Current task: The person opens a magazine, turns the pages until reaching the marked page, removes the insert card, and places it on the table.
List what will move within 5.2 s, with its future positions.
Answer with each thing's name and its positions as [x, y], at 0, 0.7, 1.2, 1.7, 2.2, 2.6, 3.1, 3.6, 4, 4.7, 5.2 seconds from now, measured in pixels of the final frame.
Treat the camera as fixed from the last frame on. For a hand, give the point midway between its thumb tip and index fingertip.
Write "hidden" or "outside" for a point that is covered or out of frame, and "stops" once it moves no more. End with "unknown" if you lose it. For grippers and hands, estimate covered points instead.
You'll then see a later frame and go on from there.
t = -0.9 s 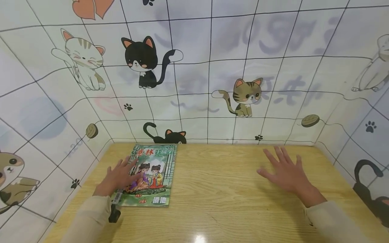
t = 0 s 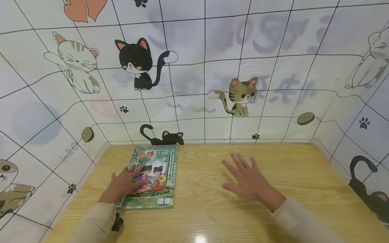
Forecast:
magazine with green illustrated cover: [152, 175] [166, 176] [178, 178] [189, 179] [195, 179] [204, 180] [216, 181] [224, 183] stops
left hand: [147, 174] [162, 175] [174, 176] [185, 177] [190, 178] [196, 182] [202, 190] [207, 197] [207, 196] [209, 195] [213, 198]
right hand: [225, 173] [211, 177] [205, 184] [206, 189] [213, 191] [223, 193] [238, 194] [248, 200] [248, 199] [247, 196] [246, 189]

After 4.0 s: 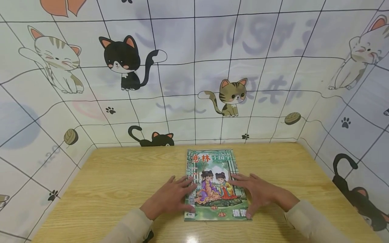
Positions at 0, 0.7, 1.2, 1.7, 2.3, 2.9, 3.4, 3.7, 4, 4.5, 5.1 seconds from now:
magazine with green illustrated cover: [215, 184] [215, 183] [215, 183] [215, 184] [215, 184] [215, 184] [212, 183] [205, 182] [199, 182] [197, 182] [195, 182]
left hand: [198, 197] [200, 196] [204, 200] [206, 199] [208, 198] [203, 196] [202, 188] [197, 188] [195, 189] [193, 186] [193, 186]
right hand: [239, 199] [238, 196] [237, 189] [237, 184] [245, 168] [240, 199] stops

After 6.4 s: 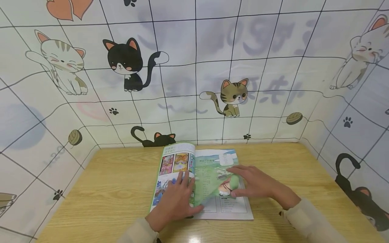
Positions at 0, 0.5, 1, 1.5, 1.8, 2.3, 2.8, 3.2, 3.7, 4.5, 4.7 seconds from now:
right hand: [231, 181] [240, 166] [240, 191] [240, 197] [240, 197] [240, 197] [240, 197] [239, 195] [239, 195] [234, 188] [234, 184]

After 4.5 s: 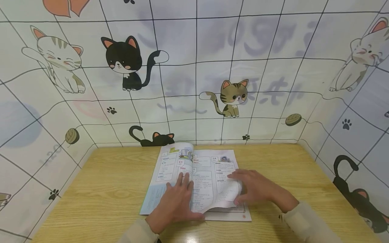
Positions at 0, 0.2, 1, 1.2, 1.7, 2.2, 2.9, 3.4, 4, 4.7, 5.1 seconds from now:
right hand: [233, 189] [232, 185] [237, 169] [236, 186] [236, 198] [237, 199] [236, 197] [233, 193] [228, 182] [237, 169] [236, 185]

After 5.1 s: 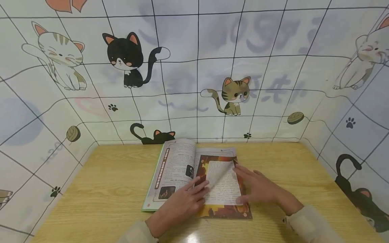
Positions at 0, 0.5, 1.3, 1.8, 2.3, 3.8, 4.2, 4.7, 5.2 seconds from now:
left hand: [202, 201] [200, 198] [196, 194] [196, 192] [197, 192] [209, 188] [206, 196] [201, 199] [199, 197]
right hand: [237, 184] [238, 198] [239, 198] [238, 197] [237, 196] [240, 167] [237, 192] stops

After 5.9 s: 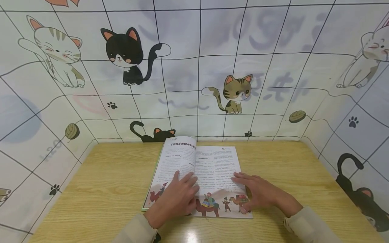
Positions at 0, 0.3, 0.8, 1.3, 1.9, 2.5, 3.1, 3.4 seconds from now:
left hand: [197, 195] [195, 196] [196, 197] [203, 205] [211, 192] [214, 197] [206, 198] [203, 198]

